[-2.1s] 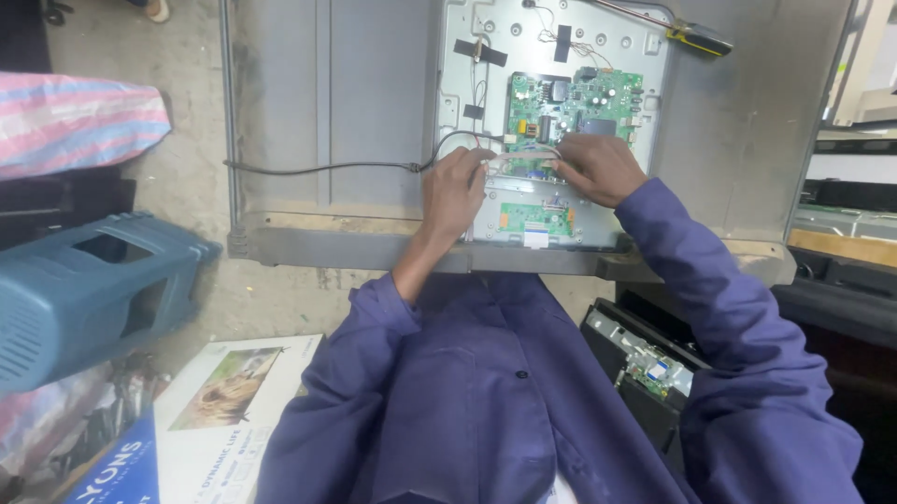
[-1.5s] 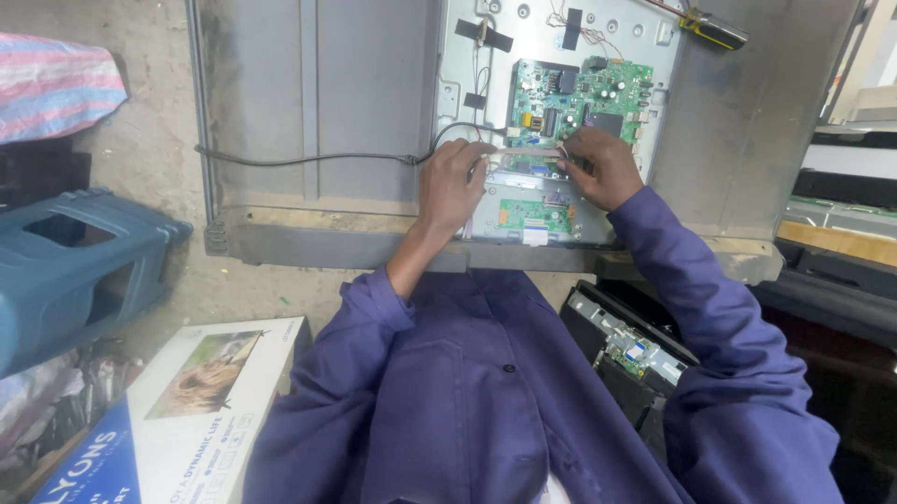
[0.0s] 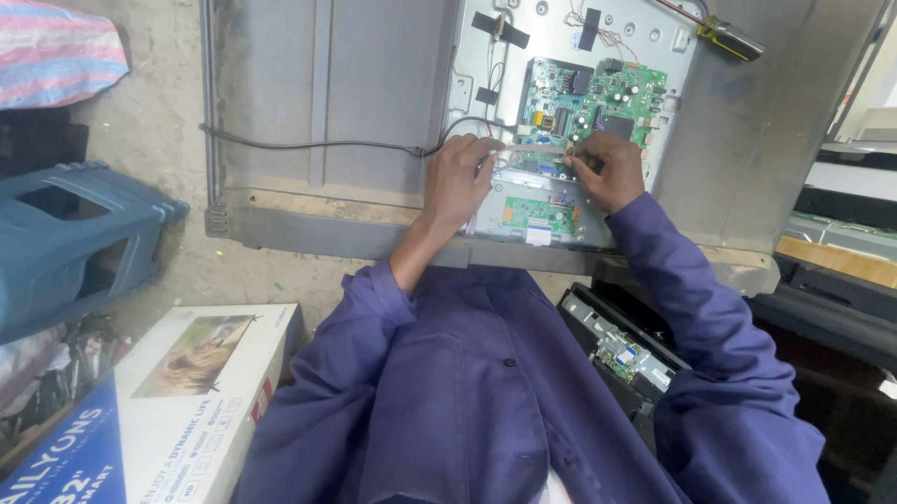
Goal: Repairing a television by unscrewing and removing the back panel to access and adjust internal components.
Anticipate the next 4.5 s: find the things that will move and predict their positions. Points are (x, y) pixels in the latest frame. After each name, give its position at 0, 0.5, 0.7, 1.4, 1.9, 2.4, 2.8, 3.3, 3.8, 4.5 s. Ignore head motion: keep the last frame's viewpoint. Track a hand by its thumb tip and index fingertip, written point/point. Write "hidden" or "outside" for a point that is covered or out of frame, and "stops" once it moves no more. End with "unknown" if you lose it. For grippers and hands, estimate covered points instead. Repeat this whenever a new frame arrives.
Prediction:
left hand: (493, 154)/(501, 150) (495, 154)/(501, 150) (496, 154)/(502, 150) (496, 154)/(503, 148) (496, 152)/(501, 145) (493, 155)/(500, 142) (487, 172)/(484, 146) (481, 171)/(477, 156) (482, 171)/(484, 147) (487, 171)/(499, 151)
right hand: (563, 159)/(568, 152) (567, 156)/(569, 151) (568, 159)/(570, 153) (570, 155)/(573, 153) (569, 157)/(579, 152) (570, 156)/(597, 162) (573, 156)/(600, 165) (570, 159)/(596, 166) (551, 179)/(570, 167) (559, 178)/(561, 179)

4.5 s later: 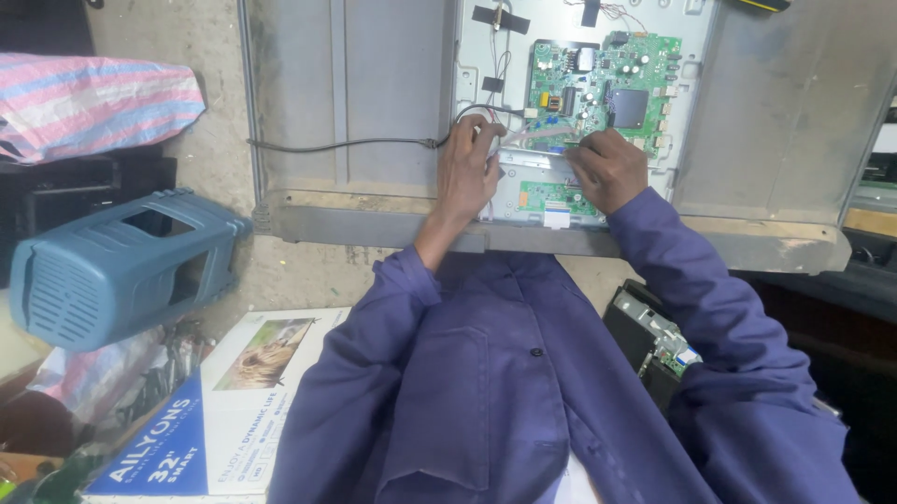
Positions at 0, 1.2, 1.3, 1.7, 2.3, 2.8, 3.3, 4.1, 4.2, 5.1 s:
long silver metal bracket: (561, 155) (570, 162) (569, 162) (570, 161) (575, 166) stops
left hand: (494, 155)/(501, 133) (505, 159)/(501, 154) (505, 159)/(500, 155) (508, 157)/(500, 156) (512, 157)/(499, 159) (509, 158)/(499, 157) (511, 158)/(501, 160) (508, 157)/(513, 142) stops
right hand: (571, 157)/(572, 158) (634, 166)/(634, 167) (635, 165)/(634, 167) (639, 163)/(642, 163) (650, 163)/(656, 167) (651, 164)/(662, 167) (650, 166)/(657, 170) (650, 164)/(658, 163) (650, 163)/(654, 152) (652, 160)/(657, 155)

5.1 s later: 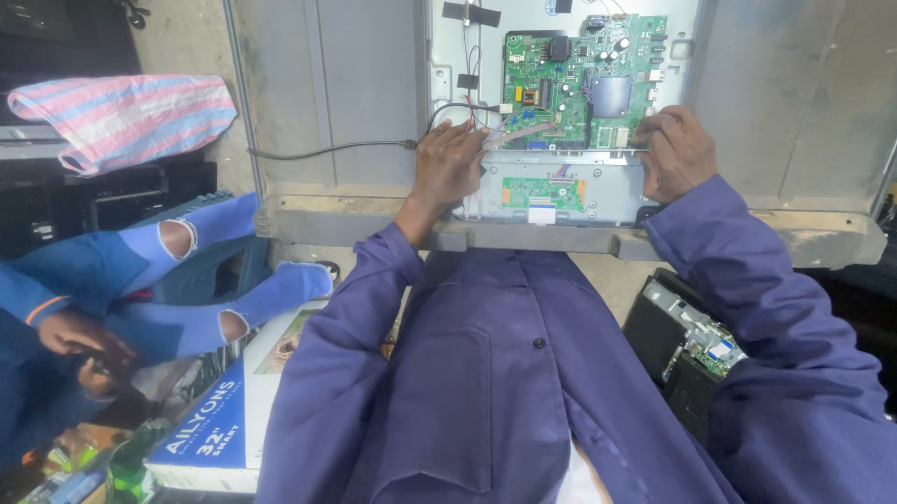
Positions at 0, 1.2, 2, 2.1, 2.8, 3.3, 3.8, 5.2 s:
right hand: (636, 147)/(644, 141) (635, 146)/(645, 143) (635, 143)/(645, 145) (637, 144)/(648, 144) (634, 150)/(648, 146) (654, 151)/(644, 143) (643, 150)/(638, 141) (631, 157)/(636, 139)

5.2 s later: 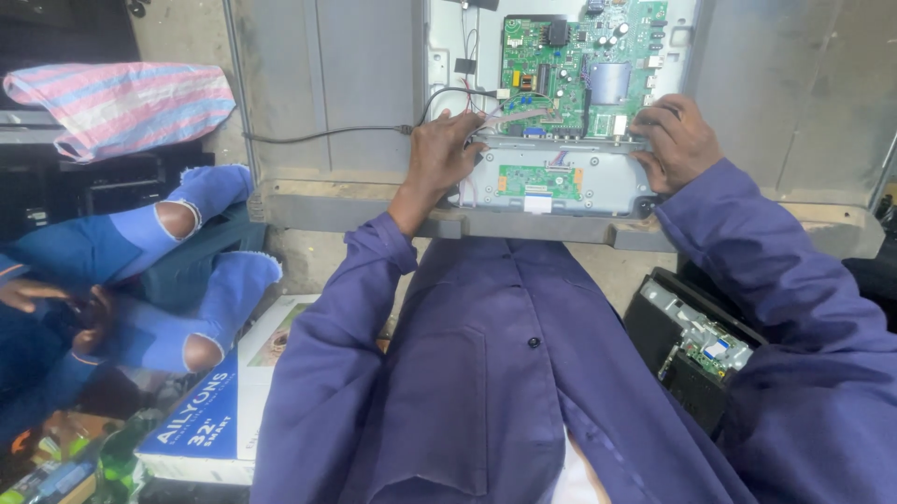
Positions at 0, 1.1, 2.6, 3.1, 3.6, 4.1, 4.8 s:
long silver metal bracket: (556, 143) (558, 144) (516, 139) stops
thin red and black wire with plug: (469, 99) (469, 99) (459, 102) (448, 104) (473, 103) (504, 112) (518, 122)
left hand: (485, 145)/(484, 116) (485, 146)/(482, 116) (456, 109)/(456, 107) (423, 114)/(433, 112) (459, 119)/(456, 118) (480, 131)/(475, 124) (497, 137)/(492, 136)
right hand: (629, 145)/(635, 127) (628, 160)/(632, 128) (508, 142)/(509, 125) (464, 110)/(454, 100) (486, 103)/(488, 94) (534, 101)/(527, 96) (547, 107)/(550, 102)

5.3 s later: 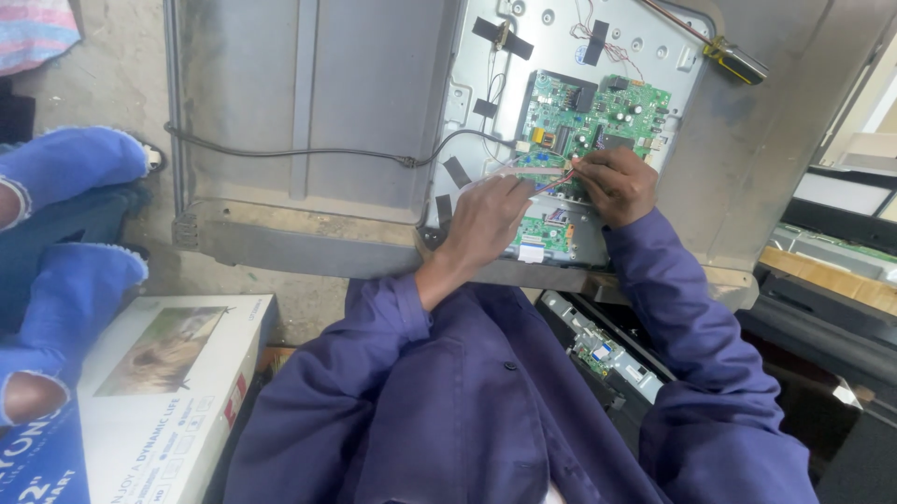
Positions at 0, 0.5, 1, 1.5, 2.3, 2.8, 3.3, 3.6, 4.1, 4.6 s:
long silver metal bracket: (549, 202) (549, 202) (549, 202) (549, 202) (568, 208) (571, 207) stops
thin red and black wire with plug: (548, 183) (549, 183) (545, 180) (526, 174) (534, 177) stops
left hand: (531, 198)/(529, 192) (528, 196)/(527, 191) (519, 193)/(520, 188) (493, 182)/(496, 172) (480, 181)/(500, 173) (497, 198)/(496, 183) (503, 194)/(493, 181) (505, 196)/(492, 181) (501, 192)/(497, 186) (507, 193)/(512, 179)
right hand: (572, 167)/(577, 170) (571, 168)/(575, 172) (572, 172)/(574, 174) (579, 180)/(576, 179) (618, 214)/(627, 194) (621, 209)/(631, 206) (628, 210)/(635, 209) (622, 207)/(628, 209) (625, 206)/(635, 213) (625, 206)/(634, 203)

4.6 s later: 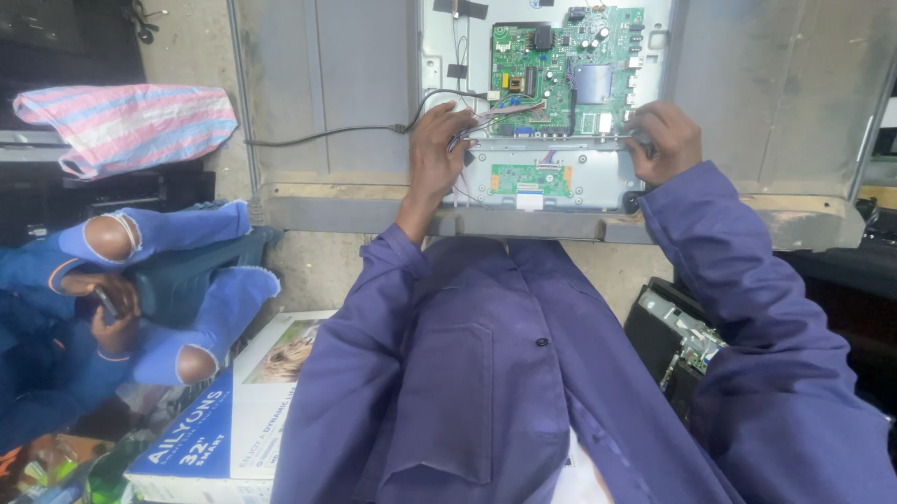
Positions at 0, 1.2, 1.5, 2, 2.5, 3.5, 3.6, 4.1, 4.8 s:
long silver metal bracket: (547, 137) (550, 135) (549, 144) (566, 157) (512, 223) (508, 238) (507, 238) (504, 244) (489, 237)
left hand: (478, 138)/(476, 123) (477, 135)/(471, 129) (474, 136)/(473, 134) (469, 136)/(459, 103) (488, 174)/(517, 199) (496, 203)/(517, 246) (495, 204)/(515, 246) (482, 212)/(511, 252) (460, 201)/(496, 241)
right hand: (618, 135)/(628, 130) (615, 138)/(631, 121) (620, 145)/(629, 142) (650, 174)/(652, 164) (545, 266)/(545, 233) (519, 283)/(529, 287) (517, 284)/(529, 288) (520, 287)/(537, 293) (511, 281)/(520, 274)

